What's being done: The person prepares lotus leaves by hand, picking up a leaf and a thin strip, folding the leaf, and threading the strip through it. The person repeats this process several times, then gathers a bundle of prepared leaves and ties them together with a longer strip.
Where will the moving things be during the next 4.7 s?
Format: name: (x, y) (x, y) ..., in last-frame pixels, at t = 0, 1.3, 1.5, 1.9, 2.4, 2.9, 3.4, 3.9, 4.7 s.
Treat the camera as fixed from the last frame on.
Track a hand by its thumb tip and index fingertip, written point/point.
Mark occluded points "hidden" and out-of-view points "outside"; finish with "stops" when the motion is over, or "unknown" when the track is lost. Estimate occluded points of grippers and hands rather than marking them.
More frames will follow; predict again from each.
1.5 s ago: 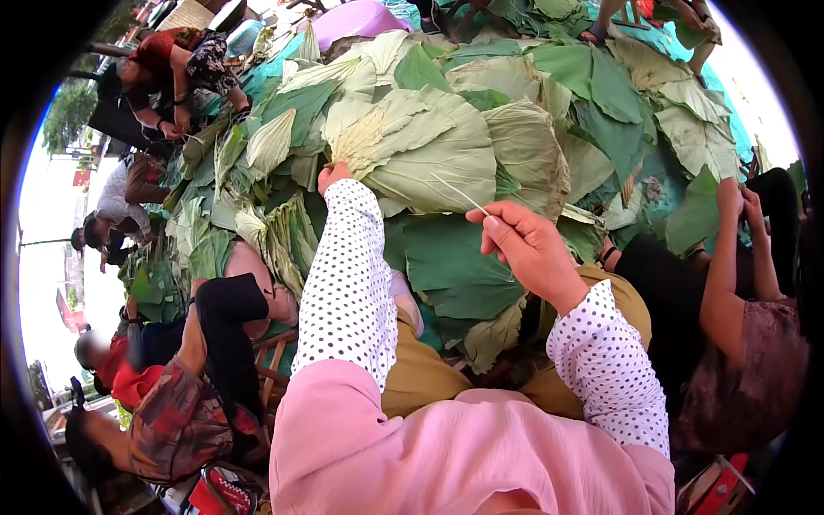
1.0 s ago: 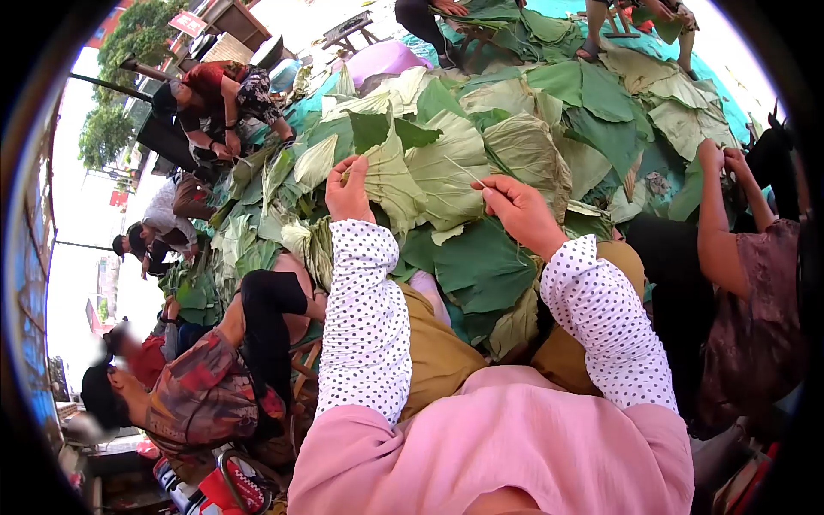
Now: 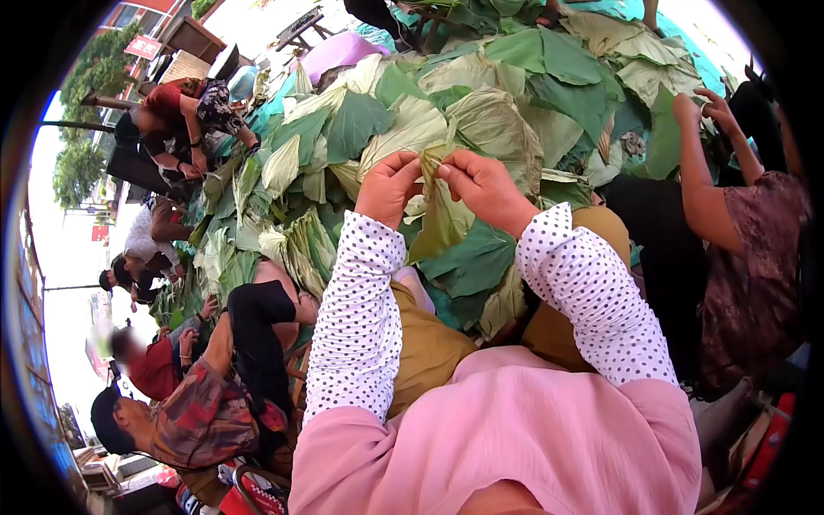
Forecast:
thin white threading strip: (430, 161) (402, 184) (401, 188) (395, 186) (402, 188) (393, 190) (407, 193) (406, 202) (410, 227)
dark green lotus leaf with pale underside: (439, 219) (467, 265) (467, 265) (467, 265) (467, 265) (467, 265) (467, 265) (467, 265) hidden
bright green lotus leaf: hidden (366, 264) (366, 264) (366, 235) (366, 237) (396, 203) (419, 214) (443, 241) (460, 267)
left hand: (416, 154)/(423, 153) (394, 180)/(400, 177) (376, 182)/(384, 174) (390, 263)/(395, 253) (406, 266)/(403, 250) (345, 188)/(345, 178) (378, 191)/(379, 179) (403, 198)/(409, 188) (381, 217)/(384, 214)
right hand: (441, 171)/(445, 175) (443, 206)/(430, 205) (430, 203)/(422, 208) (426, 196)/(416, 197) (429, 196)/(421, 196) (423, 197)/(423, 197) (433, 197)/(434, 196) (428, 202)/(431, 197) (502, 246)/(497, 233)

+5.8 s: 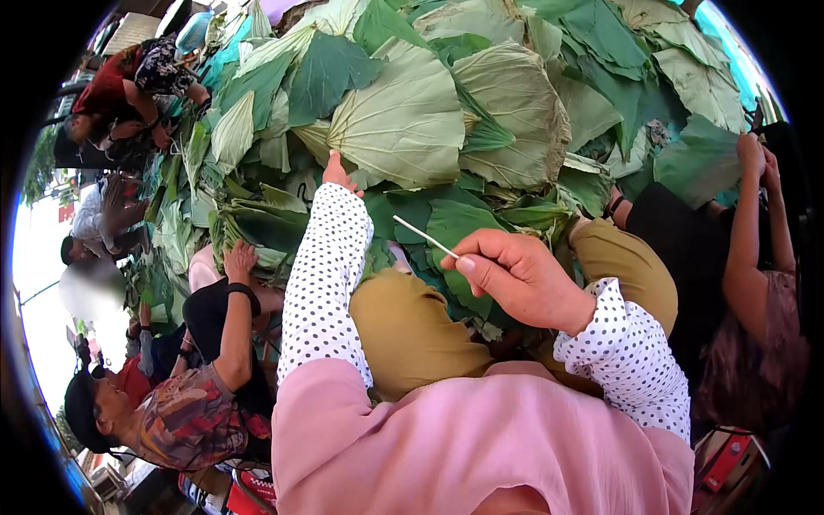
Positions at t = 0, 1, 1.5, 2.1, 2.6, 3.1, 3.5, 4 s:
thin white threading strip: (425, 237) (433, 222) (448, 218) (448, 224) (451, 229) (445, 221) (439, 238) (433, 272)
large pale green lotus leaf: (399, 118) (420, 273) (440, 275) (438, 271) (429, 271) (474, 289) (454, 307) (464, 275)
left hand: (334, 144)/(334, 167) (384, 221)/(368, 173) (419, 229)/(404, 175) (416, 223)/(397, 170) (420, 231)/(409, 183) (422, 232)/(432, 192) (441, 242)/(440, 234) (395, 252)/(397, 249)
right hand: (465, 262)/(451, 266) (474, 242)/(464, 235) (481, 235)/(477, 228) (482, 238)/(478, 231) (481, 241)/(479, 233) (483, 235)/(480, 233) (478, 257)/(477, 219) (499, 268)/(495, 247)

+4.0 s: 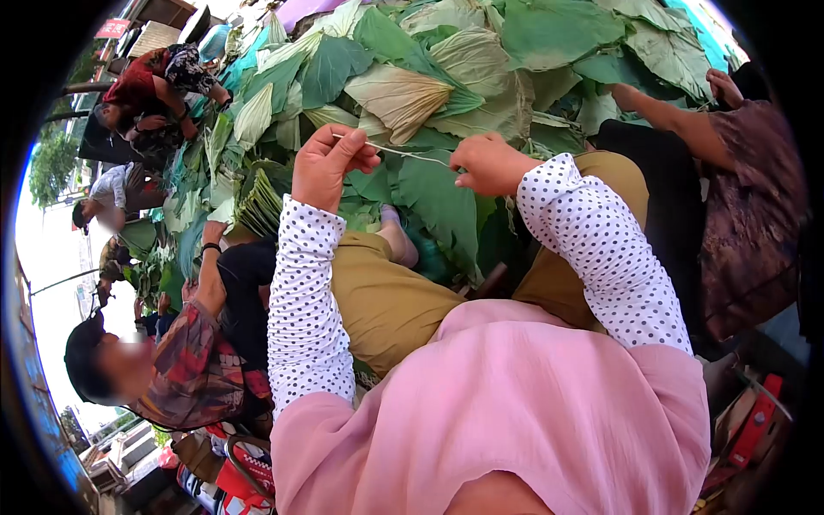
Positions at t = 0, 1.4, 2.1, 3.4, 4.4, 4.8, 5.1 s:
thin white threading strip: (386, 149) (415, 101) (398, 102) (395, 109) (417, 147) (447, 124) hidden
large pale green lotus leaf: (440, 206) (465, 237) (465, 237) (465, 237) hidden hidden hidden
tan dried lotus leaf: (399, 99) (382, 90) (384, 141) (422, 161) (446, 186) stops
left hand: (356, 130)/(360, 134) (433, 97)/(425, 75) (343, 94)/(340, 76) (399, 105)/(401, 108) (402, 126)/(404, 132) (431, 102)/(433, 109) (445, 94)/(443, 100)
right hand: (459, 179)/(455, 165) (447, 112)/(441, 121) (421, 111)/(421, 120) (434, 114)/(439, 80) (521, 249)/(524, 242) (601, 294)/(600, 284) (610, 327)/(613, 320)

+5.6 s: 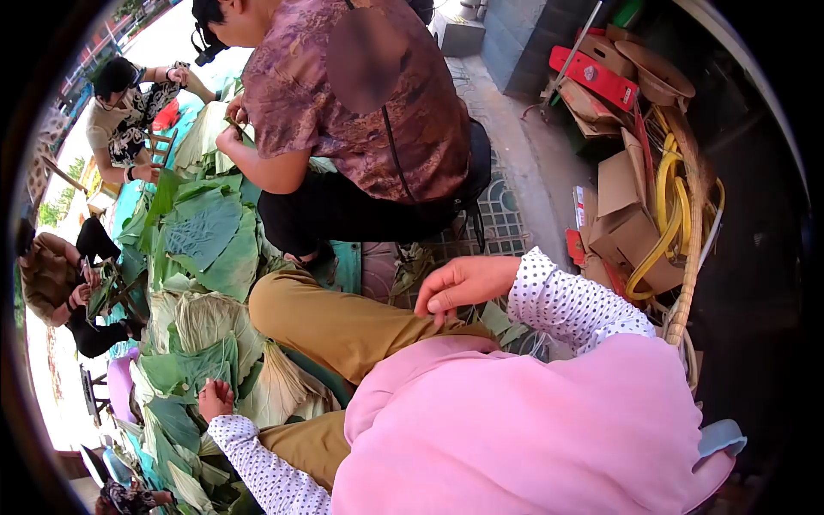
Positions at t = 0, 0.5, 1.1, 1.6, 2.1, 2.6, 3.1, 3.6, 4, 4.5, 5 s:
thin white threading strip: hidden hidden hidden hidden hidden hidden hidden (243, 387) (255, 399) (260, 401) (272, 404)
left hand: (205, 375)/(210, 378) (231, 394)/(227, 392) (227, 387)/(230, 391) (226, 382)/(231, 388) (221, 378)/(228, 386) (220, 385)/(227, 390) (219, 384)/(226, 389) (216, 384)/(224, 385) (220, 386)/(228, 388) (221, 384)/(228, 387) (237, 379)/(242, 383)
right hand: (437, 309)/(429, 314) (730, 388)/(674, 392) (698, 456)/(645, 452) (676, 470)/(643, 457) (519, 270)/(517, 253) (469, 304)/(470, 298) (421, 272)/(429, 279) (314, 413)/(297, 399) (326, 440)/(315, 422) (327, 431)/(317, 424) (329, 447)/(332, 435)

